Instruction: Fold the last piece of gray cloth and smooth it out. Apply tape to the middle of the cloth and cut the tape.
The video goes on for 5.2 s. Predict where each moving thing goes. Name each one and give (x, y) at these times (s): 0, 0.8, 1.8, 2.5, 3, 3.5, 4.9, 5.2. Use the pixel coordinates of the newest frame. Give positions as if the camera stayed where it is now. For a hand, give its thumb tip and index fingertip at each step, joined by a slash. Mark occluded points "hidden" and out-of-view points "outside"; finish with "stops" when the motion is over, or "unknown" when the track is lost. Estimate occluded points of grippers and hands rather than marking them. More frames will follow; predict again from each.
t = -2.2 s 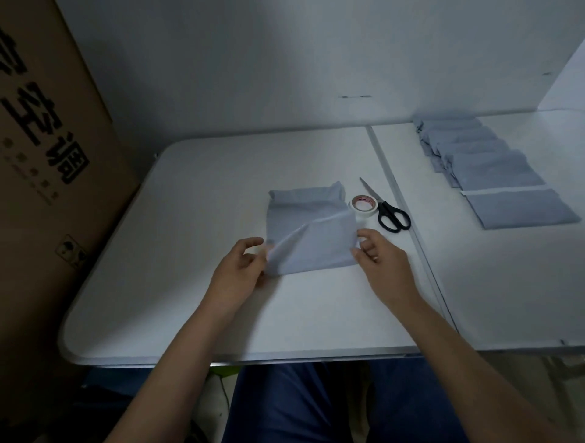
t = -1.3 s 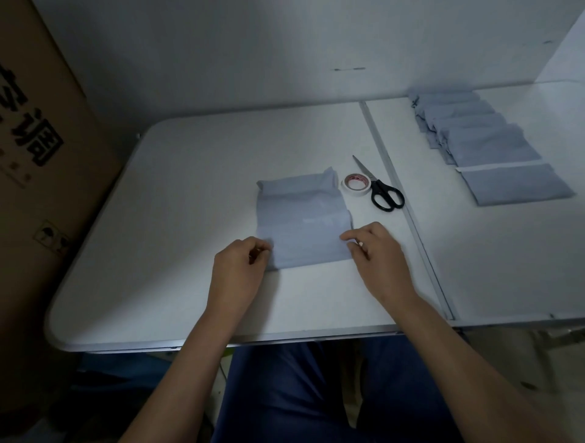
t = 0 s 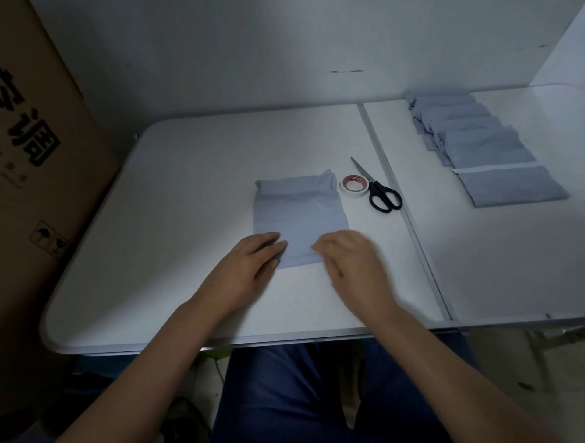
white tape roll: (354, 185) (354, 185) (354, 185) (354, 185) (354, 185) (354, 185) (315, 189) (312, 192)
left hand: (277, 259)/(281, 242) (276, 261)/(283, 240) (275, 266)/(269, 229) (290, 263)/(285, 225) (291, 265)/(286, 225) (294, 265)/(286, 224) (291, 202)/(302, 199) (285, 195)/(296, 194)
right hand: (329, 254)/(316, 247) (355, 274)/(347, 261) (283, 250)/(286, 219) (293, 254)/(292, 221) (332, 243)/(339, 212) (365, 208)/(348, 184) (313, 184)/(319, 175) (314, 191)/(313, 180)

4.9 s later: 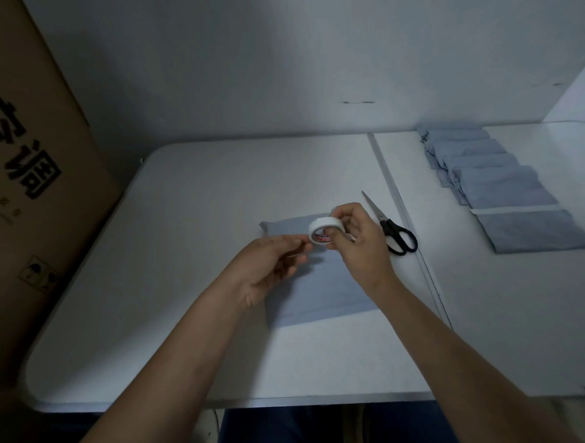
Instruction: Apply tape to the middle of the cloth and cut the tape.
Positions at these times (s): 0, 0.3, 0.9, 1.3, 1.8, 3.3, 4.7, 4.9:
white tape roll: (326, 231) (322, 232) (319, 234) (309, 224) (306, 216) (300, 238) (300, 256) (301, 256)
left hand: (299, 243)/(311, 240) (294, 236)/(306, 235) (297, 234)/(305, 236) (293, 230)/(296, 231) (290, 221)/(291, 226) (259, 235)/(262, 239) (257, 260)/(255, 271) (257, 262)/(256, 273)
right hand: (325, 228)/(331, 218) (325, 232)/(324, 222) (323, 235)/(314, 225) (311, 217)/(308, 213) (317, 192)/(290, 217) (310, 229)/(297, 235) (299, 242)/(311, 258) (296, 244)/(310, 258)

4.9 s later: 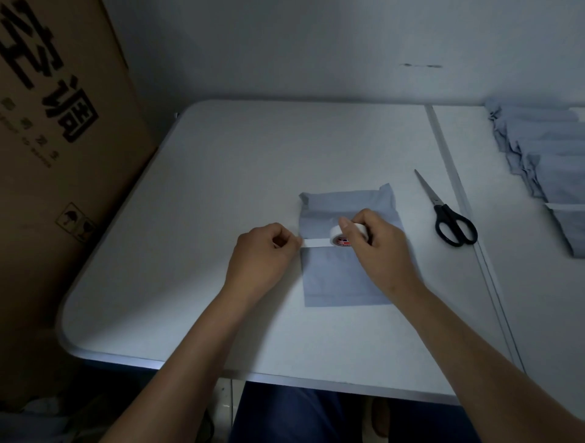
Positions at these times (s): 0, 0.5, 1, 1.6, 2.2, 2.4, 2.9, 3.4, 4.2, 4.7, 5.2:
white tape roll: (348, 235) (348, 235) (348, 236) (348, 236) (349, 236) (349, 234) (337, 230) (343, 232) (351, 232) (360, 234) (358, 233)
left hand: (296, 236)/(294, 247) (296, 239)/(293, 249) (298, 240)/(291, 247) (293, 241)/(284, 246) (314, 250)/(321, 246) (316, 252)/(322, 249) (315, 253)/(322, 250) (313, 255)/(320, 250) (313, 256)/(320, 250) (315, 255)/(319, 250) (311, 259)/(331, 244)
right hand: (343, 220)/(355, 237) (339, 223)/(355, 238) (337, 225)/(354, 237) (338, 226)/(354, 238) (337, 225)/(354, 238) (334, 222)/(354, 237) (308, 216)/(339, 221) (317, 219)/(342, 225) (330, 223)/(352, 224) (339, 224)/(362, 225) (334, 225)/(359, 223)

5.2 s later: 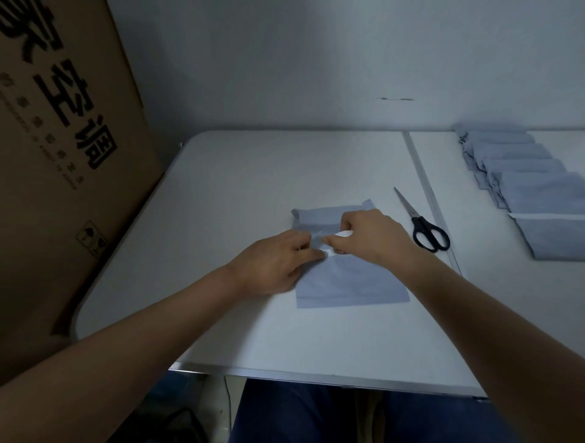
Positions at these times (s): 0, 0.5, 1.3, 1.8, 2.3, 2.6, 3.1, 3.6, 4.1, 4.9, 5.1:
white tape roll: (343, 242) (346, 245) (336, 241) (349, 243) (361, 245) (366, 245) (362, 244) (362, 243) (370, 239) (381, 243) (383, 242)
left hand: (302, 267)/(320, 253) (316, 260)/(326, 253) (319, 263)/(326, 256) (317, 263)/(326, 255) (319, 262)/(328, 253) (318, 263)/(328, 252) (313, 262)/(332, 251) (314, 268)/(339, 252) stops
right hand: (322, 235)/(344, 233) (331, 220)/(346, 238) (318, 224)/(327, 228) (331, 235)/(347, 234) (343, 236)/(361, 235) (349, 236)/(367, 235) (343, 234)/(362, 238) (346, 228)/(364, 235) (346, 227)/(370, 224) (364, 231)/(383, 228) (365, 231)/(379, 225)

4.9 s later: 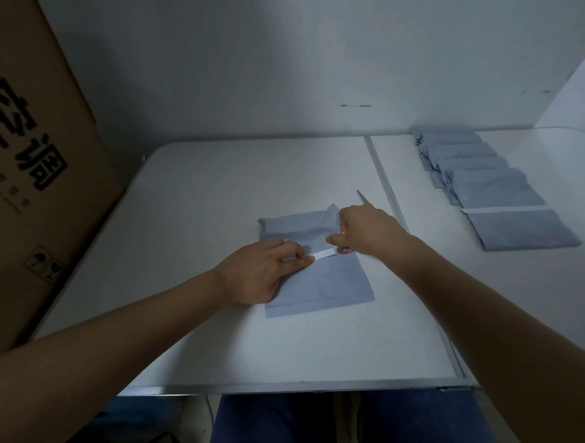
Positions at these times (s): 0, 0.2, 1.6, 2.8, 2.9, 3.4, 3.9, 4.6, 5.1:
white tape roll: (346, 246) (347, 244) (353, 244) (356, 244) (358, 245) (372, 245) (375, 243) stops
left hand: (282, 276)/(307, 258) (282, 276)/(307, 259) (308, 267)/(324, 256) (311, 269)/(333, 252) (311, 269)/(333, 252) (310, 269)/(333, 252) (326, 261)/(335, 255) (330, 264)/(347, 251) (328, 263)/(344, 251)
right hand: (328, 236)/(347, 231) (329, 235)/(343, 229) (337, 229)/(353, 232) (340, 227)/(354, 239) (342, 228)/(356, 240) (354, 236)/(365, 238) (362, 236)/(366, 237) (358, 223)/(364, 238) (385, 233)/(395, 225)

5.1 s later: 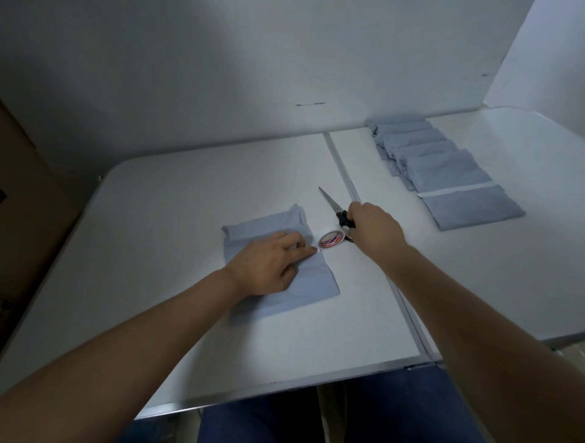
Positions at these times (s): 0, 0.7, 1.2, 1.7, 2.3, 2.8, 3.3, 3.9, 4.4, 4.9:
black-handled scissors: (345, 217) (366, 207) (353, 215) (348, 211) (375, 214) (368, 293) (345, 282) (343, 281) (344, 283) (366, 225)
right hand: (347, 226)/(355, 217) (359, 224)/(357, 217) (340, 240)/(351, 219) (349, 233)/(351, 214) (358, 227)/(372, 227) (354, 292)/(363, 313) (331, 282)/(337, 299) (328, 287)/(334, 296) (330, 290)/(337, 299) (351, 231)/(372, 229)

